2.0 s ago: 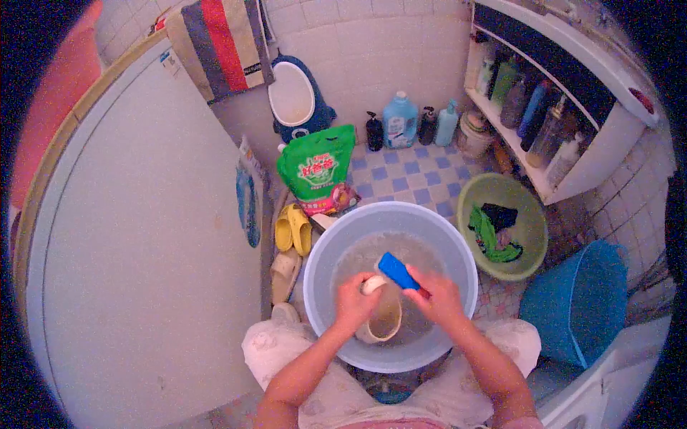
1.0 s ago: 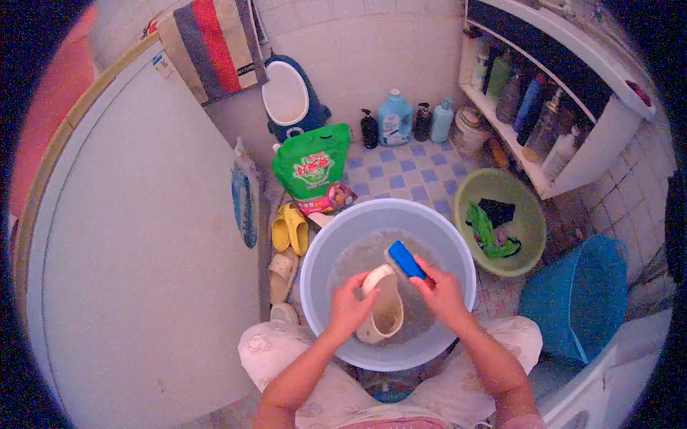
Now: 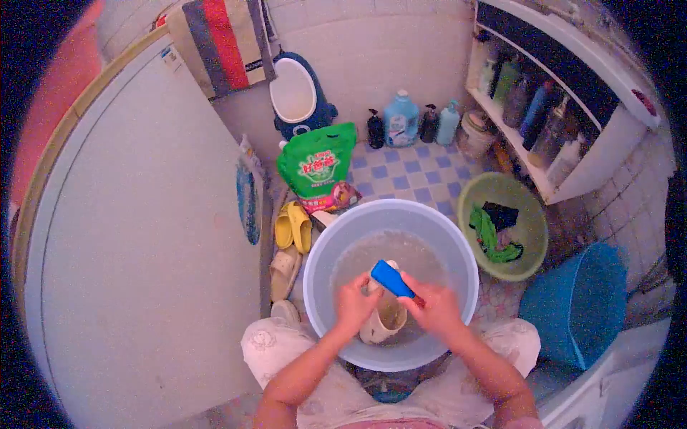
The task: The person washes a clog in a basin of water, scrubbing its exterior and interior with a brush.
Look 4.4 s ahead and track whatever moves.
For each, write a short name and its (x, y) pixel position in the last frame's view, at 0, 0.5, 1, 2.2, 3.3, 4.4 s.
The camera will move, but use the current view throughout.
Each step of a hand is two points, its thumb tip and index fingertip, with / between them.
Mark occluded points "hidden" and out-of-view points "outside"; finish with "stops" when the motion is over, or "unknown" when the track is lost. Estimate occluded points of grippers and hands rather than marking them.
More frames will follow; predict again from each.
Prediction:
cream clog: (385, 310) (386, 309) (386, 309) (385, 307) (371, 291) (392, 298)
blue scrub brush with red handle: (395, 281) (395, 277) (400, 268) (411, 266) (425, 278) (410, 258)
left hand: (384, 290)/(373, 275) (383, 288)/(375, 271) (384, 290)/(377, 273) (380, 290)/(374, 273) (359, 276)/(351, 260) (394, 284)/(382, 265)
right hand: (402, 301)/(403, 273) (402, 300)/(403, 273) (405, 289)/(408, 262) (413, 284)/(418, 261) (434, 287)/(435, 269) (421, 277)/(422, 248)

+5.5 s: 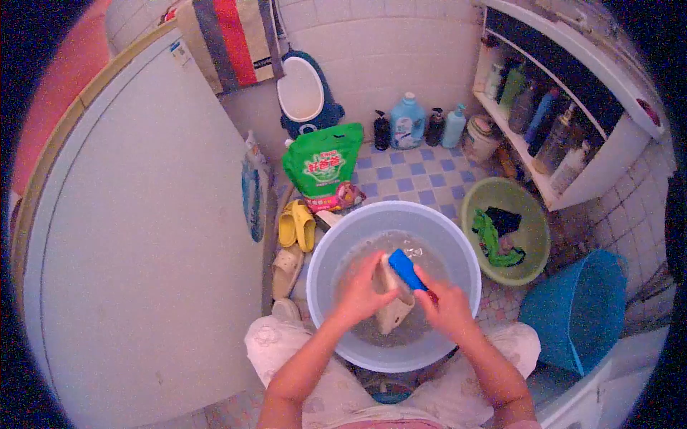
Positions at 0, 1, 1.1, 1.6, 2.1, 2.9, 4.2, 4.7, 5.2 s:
blue scrub brush with red handle: (409, 272) (412, 250) (412, 253) (405, 262) (402, 271) (406, 254) (403, 256) (406, 254) (401, 266)
right hand: (416, 297)/(416, 270) (417, 277)/(420, 249) (419, 276)/(420, 248) (413, 283)/(416, 253) (409, 292)/(410, 264) (412, 280)/(416, 251) (413, 284)/(414, 253) (413, 280)/(416, 252) (409, 287)/(410, 258)

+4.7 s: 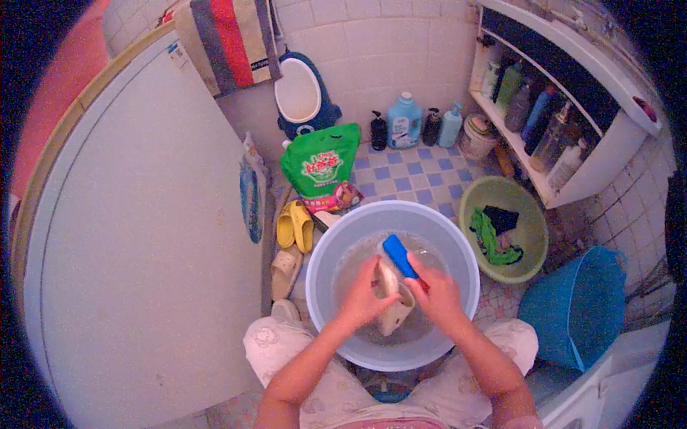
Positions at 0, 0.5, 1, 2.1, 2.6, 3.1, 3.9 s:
cream clog: (394, 298) (388, 299) (389, 299) (381, 299) (383, 304) (386, 304) (371, 276)
blue scrub brush with red handle: (401, 258) (396, 270) (404, 272) (429, 276) (393, 278) (388, 278) (408, 274)
left hand: (395, 297)/(376, 256) (388, 289)/(367, 251) (393, 293)/(374, 253) (375, 299)/(368, 255) (386, 299)/(368, 256) (384, 292)/(367, 253) (358, 285)/(346, 243)
right hand: (408, 285)/(411, 256) (404, 291)/(405, 263) (408, 294)/(411, 266) (434, 291)/(436, 275) (400, 300)/(398, 274) (397, 302)/(396, 271) (416, 291)/(420, 268)

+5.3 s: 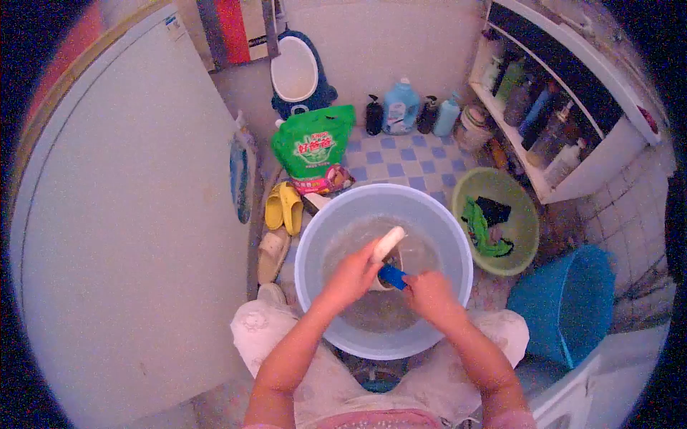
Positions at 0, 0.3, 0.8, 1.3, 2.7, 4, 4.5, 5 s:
blue scrub brush with red handle: (395, 278) (396, 279) (401, 280) (402, 282) (417, 266) (392, 250) (386, 257) (387, 257)
left hand: (380, 266)/(380, 239) (391, 270)/(392, 246) (390, 271)/(392, 247) (382, 266)/(384, 245) (367, 258)/(358, 231) (371, 251)/(365, 233) stops
right hand: (406, 287)/(405, 281) (410, 290)/(410, 287) (411, 289)/(412, 287) (417, 292)/(416, 289) (433, 278)/(432, 261) (400, 247)/(411, 231) (392, 253)/(399, 240) (393, 249)/(402, 235)

